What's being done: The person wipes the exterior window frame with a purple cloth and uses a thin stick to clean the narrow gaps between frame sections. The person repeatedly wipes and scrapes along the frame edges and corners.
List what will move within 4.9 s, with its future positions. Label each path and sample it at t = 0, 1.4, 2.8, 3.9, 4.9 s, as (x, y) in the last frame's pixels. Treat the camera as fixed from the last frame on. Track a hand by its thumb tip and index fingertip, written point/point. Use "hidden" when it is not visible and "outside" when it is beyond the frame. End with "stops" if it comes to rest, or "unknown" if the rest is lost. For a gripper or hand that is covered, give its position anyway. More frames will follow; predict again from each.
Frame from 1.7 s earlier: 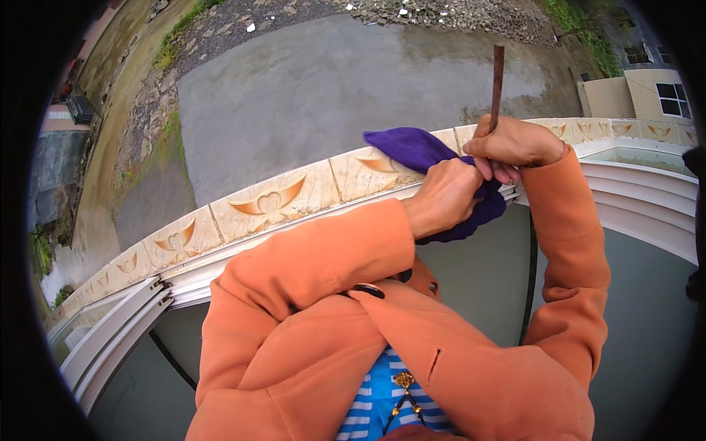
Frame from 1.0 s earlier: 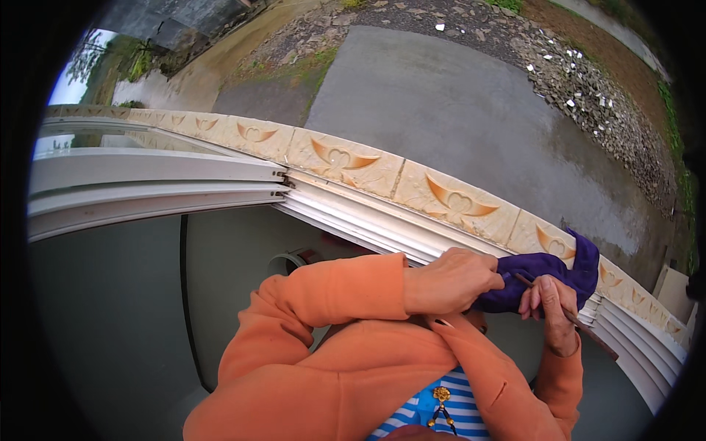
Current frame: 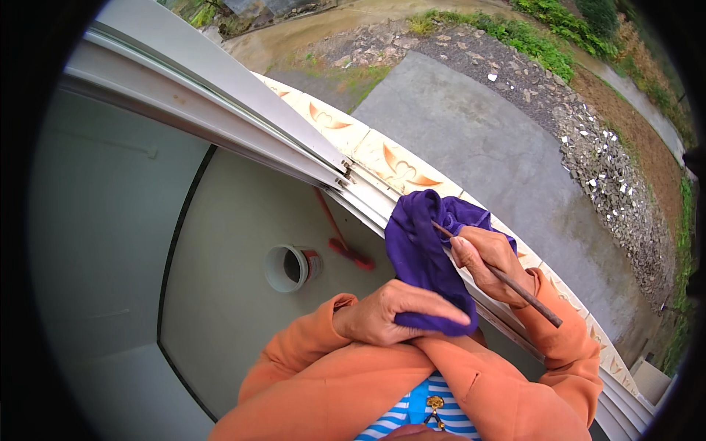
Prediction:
purple cloth: (428, 254) (198, 313) (376, 231) (413, 217) (403, 219)
thin brown stick: (496, 273) (486, 148) (336, 97) (402, 57) (373, 63)
left hand: (436, 323)/(462, 310) (116, 303)/(119, 282) (354, 178)/(373, 178) (368, 150)/(373, 140) (369, 141)/(377, 129)
right hand: (456, 237)/(463, 255) (445, 164)/(410, 156) (306, 88)/(306, 121) (335, 100)/(334, 101) (332, 109)/(336, 91)

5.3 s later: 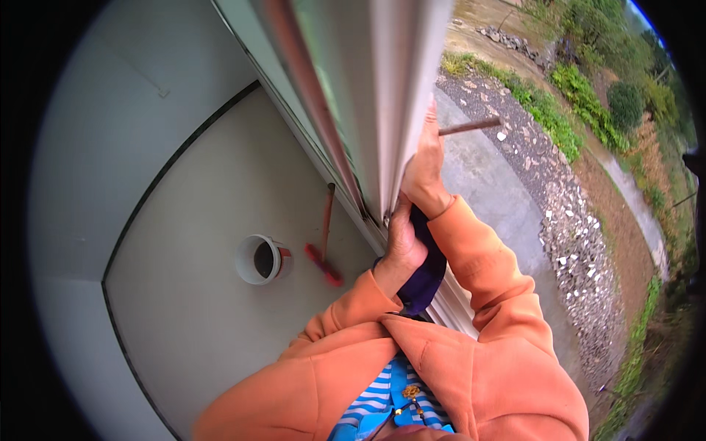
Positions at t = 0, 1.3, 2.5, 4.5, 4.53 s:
purple cloth: (425, 276) (360, 298) (368, 302) (375, 305) (376, 305)
thin brown stick: (466, 127) (453, 272) (406, 250) (425, 263) (431, 270)
left hand: (398, 189)/(425, 182) (345, 302)/(333, 287) (365, 299)/(358, 292) (373, 303)/(368, 295) (374, 303)/(369, 295)
right hand: (433, 98)/(390, 126) (448, 269)/(444, 263) (400, 250)/(398, 243) (414, 266)/(421, 260) (419, 271)/(426, 264)

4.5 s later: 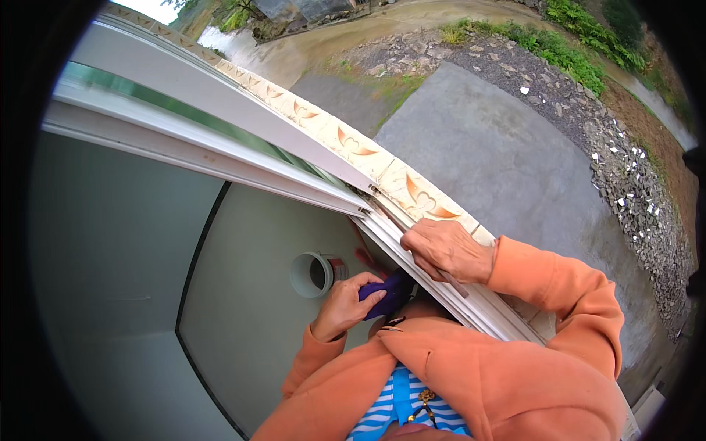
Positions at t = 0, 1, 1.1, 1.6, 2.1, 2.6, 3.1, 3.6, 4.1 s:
purple cloth: (386, 293) (404, 288) (405, 282) (409, 275) (404, 283) (392, 288) (374, 304) (370, 308) (385, 306)
thin brown stick: (421, 249) (432, 236) (431, 241) (430, 250) (420, 228) (406, 215) (400, 212) (402, 211) (431, 232)
left hand: (383, 292)/(379, 285) (414, 262)/(413, 263) (413, 241)/(421, 252) (420, 226)/(431, 245) (413, 247)/(421, 254) (401, 271)/(397, 261) (360, 305)/(351, 302) (359, 306)/(352, 306) (371, 297)/(366, 299)
right hand: (409, 253)/(413, 244) (450, 252)/(428, 240) (447, 256)/(425, 244) (465, 294)/(457, 258) (456, 275)/(440, 235) (450, 267)/(429, 226) (445, 253)/(422, 217) (442, 250)/(420, 214) (473, 281)/(457, 246)

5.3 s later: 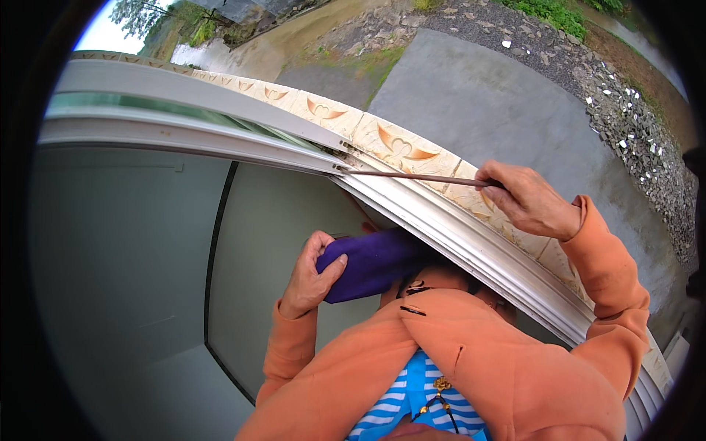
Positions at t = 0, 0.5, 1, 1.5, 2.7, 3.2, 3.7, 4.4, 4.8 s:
purple cloth: (370, 265) (285, 274) (272, 342) (319, 263) (384, 210) (413, 216) (407, 198) (391, 188) (399, 188)
thin brown stick: (421, 178) (419, 263) (364, 252) (492, 242) (467, 188) (487, 249) (450, 207) (420, 192) (428, 187)
left hand: (345, 259)/(335, 253) (250, 288)/(235, 269) (206, 390)/(198, 384) (206, 322)/(205, 315) (349, 198)/(361, 195) (440, 272)/(457, 241) (414, 238)/(390, 198) (396, 214)/(387, 195) (398, 211)/(392, 192)
right hand: (485, 192)/(480, 183) (459, 281)/(472, 282) (390, 264)/(389, 275) (507, 272)/(498, 285) (501, 209)/(507, 214) (490, 240)/(489, 243) (454, 204)/(463, 208) (427, 197)/(434, 200) (422, 188)/(439, 196)

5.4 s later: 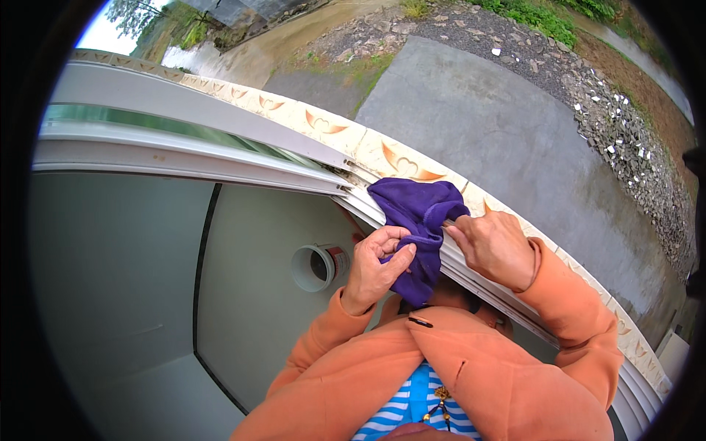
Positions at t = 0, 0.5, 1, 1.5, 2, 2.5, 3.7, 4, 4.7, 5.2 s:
purple cloth: (417, 226) (394, 210) (387, 203) (380, 199) (377, 197) (384, 203) (375, 198) (368, 199) stops
thin brown stick: (448, 224) (413, 213) (411, 198) (397, 194) (399, 192) (418, 210) (398, 205) (386, 194) (390, 194) (393, 194)
left hand: (412, 248)/(411, 234) (398, 243)/(391, 215) (394, 242)/(386, 212) (379, 233)/(370, 208) (374, 221)/(366, 203) (377, 233)/(370, 221) (376, 225)/(364, 212) (370, 225)/(358, 206) (362, 222)/(349, 201) (370, 227)/(363, 212)
right hand: (452, 233)/(464, 242) (413, 217)/(430, 236) (420, 209)/(425, 214) (412, 219)/(399, 198) (404, 214)/(396, 200) (430, 219)/(418, 209) (394, 205)/(385, 198) (389, 197)/(380, 193) (369, 192)/(363, 190) (414, 214)/(397, 199)

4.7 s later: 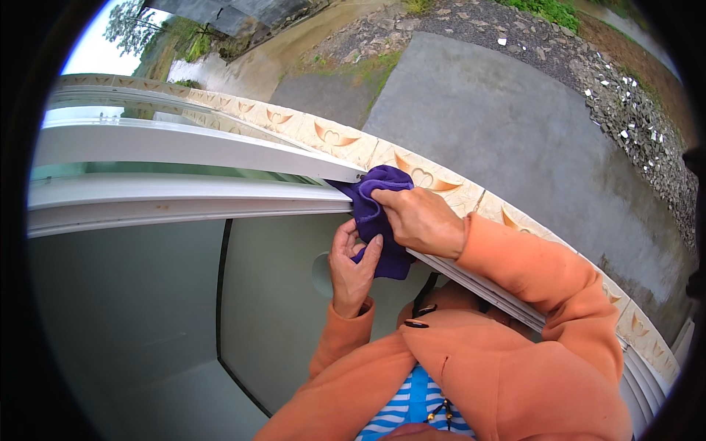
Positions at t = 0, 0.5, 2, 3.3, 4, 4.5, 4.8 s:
purple cloth: (377, 215) (381, 215) (391, 229) (397, 217) (376, 211) (382, 220) (375, 223)
thin brown stick: (405, 209) (408, 208) (456, 232) (410, 218) (366, 196) (373, 196) (363, 193)
left hand: (379, 237)/(365, 216) (387, 242)/(379, 226) (369, 265)/(375, 270) (411, 263)/(406, 254) (398, 241)/(390, 217) (399, 246)/(395, 225) (392, 244)/(389, 228)
right hand: (384, 208)/(378, 205) (431, 228)/(412, 214) (500, 258)/(479, 242) (433, 239)/(418, 219) (392, 229)/(385, 205) (396, 220)/(386, 204) (385, 222)/(369, 196)

